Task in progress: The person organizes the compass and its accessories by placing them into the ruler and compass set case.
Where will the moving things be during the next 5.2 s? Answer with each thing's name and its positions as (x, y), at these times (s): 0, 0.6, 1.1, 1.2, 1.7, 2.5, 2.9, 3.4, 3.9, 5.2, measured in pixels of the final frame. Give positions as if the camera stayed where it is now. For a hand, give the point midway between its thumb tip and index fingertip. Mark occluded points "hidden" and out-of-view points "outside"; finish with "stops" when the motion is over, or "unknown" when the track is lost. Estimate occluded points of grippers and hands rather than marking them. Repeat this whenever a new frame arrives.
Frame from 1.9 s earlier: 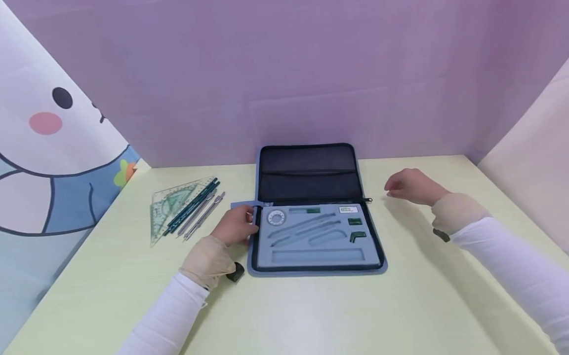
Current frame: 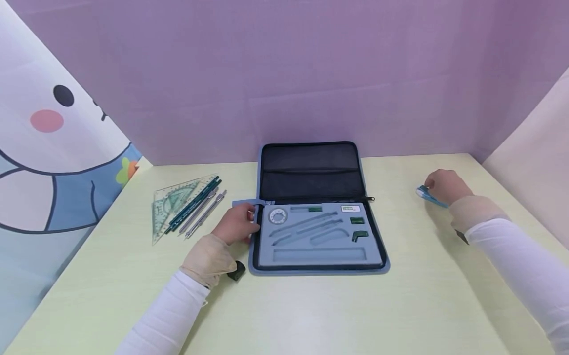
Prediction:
small green rectangular lead case: (426, 187) (422, 186) (385, 190) (377, 191) (329, 197) (296, 210) stops
right hand: (429, 188) (425, 186) (388, 192) (379, 193) (329, 200) (296, 211) (296, 211) (296, 212) (297, 213) (380, 197)

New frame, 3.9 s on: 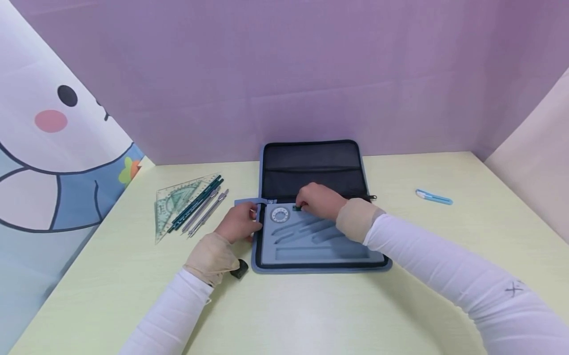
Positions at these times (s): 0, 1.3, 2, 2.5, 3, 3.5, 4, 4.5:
blue utility knife: (434, 197) hidden (423, 193) (424, 194) (420, 197) (420, 209) (416, 211) (417, 213)
right hand: (299, 211) (382, 195) (423, 196) (428, 199) (423, 202) (415, 207) (411, 201) (409, 209)

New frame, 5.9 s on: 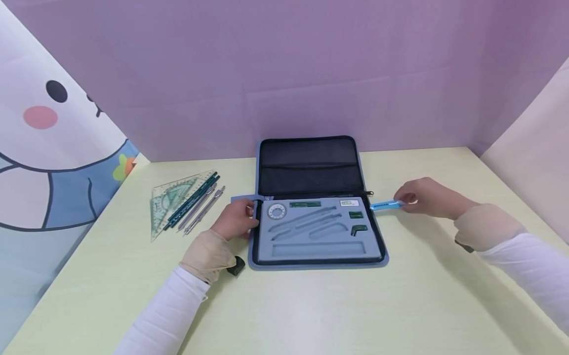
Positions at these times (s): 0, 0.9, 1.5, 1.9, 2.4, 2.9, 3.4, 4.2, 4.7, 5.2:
blue utility knife: (388, 206) (337, 226) (328, 229) stops
silver metal compass: (205, 209) (205, 209) (205, 209) (205, 209) (205, 209) (205, 209) (205, 209) (210, 202) stops
left hand: (253, 216) (253, 215) (253, 215) (253, 215) (253, 215) (253, 216) (254, 216) (225, 200) (201, 213) (202, 213)
right hand: (398, 208) (349, 225) (339, 229) (334, 230) (348, 218) (373, 210) (373, 218) stops

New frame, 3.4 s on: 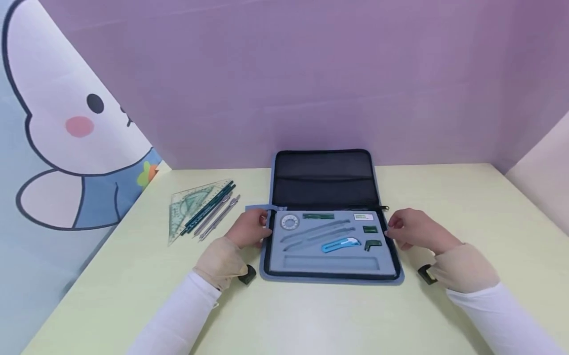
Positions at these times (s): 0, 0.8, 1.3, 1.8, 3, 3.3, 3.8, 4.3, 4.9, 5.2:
silver metal compass: (220, 217) (226, 210) (229, 206) (228, 207) (260, 214) (294, 219) (326, 227) stops
left hand: (267, 225) (239, 209) (216, 220) (217, 220) (250, 225) (282, 226) (316, 233) (317, 234) (314, 234) (313, 231)

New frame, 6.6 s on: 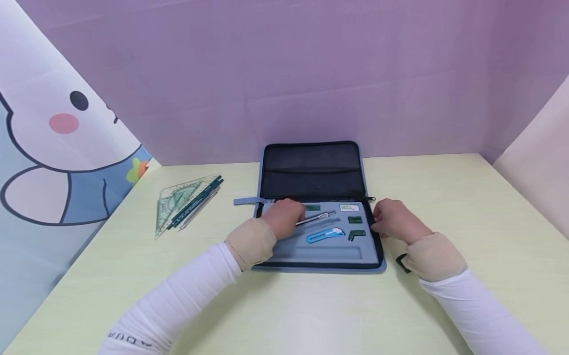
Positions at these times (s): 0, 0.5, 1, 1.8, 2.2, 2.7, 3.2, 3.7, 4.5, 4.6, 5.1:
slim silver metal compass: (199, 209) (199, 209) (199, 209) hidden hidden (205, 201) (205, 203) (203, 209) (213, 210) (217, 210) (243, 213)
left hand: (296, 223) (295, 223) (294, 224) (242, 204) (214, 206) (194, 211) (193, 213) (196, 222) (208, 221) (211, 220) (234, 224)

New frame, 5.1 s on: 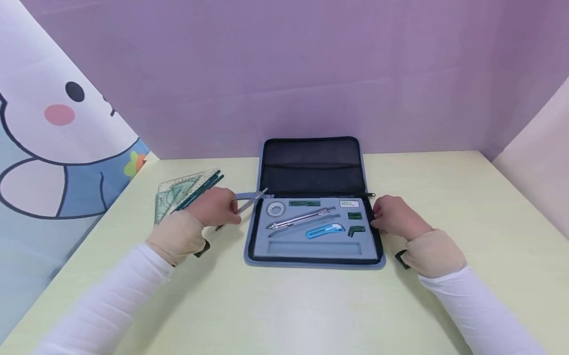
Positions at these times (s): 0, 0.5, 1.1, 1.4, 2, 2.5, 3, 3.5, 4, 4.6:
slim silver metal compass: (243, 208) (276, 217) (307, 225) stops
left hand: (233, 218) (263, 227) (287, 231) (292, 231) (295, 229) stops

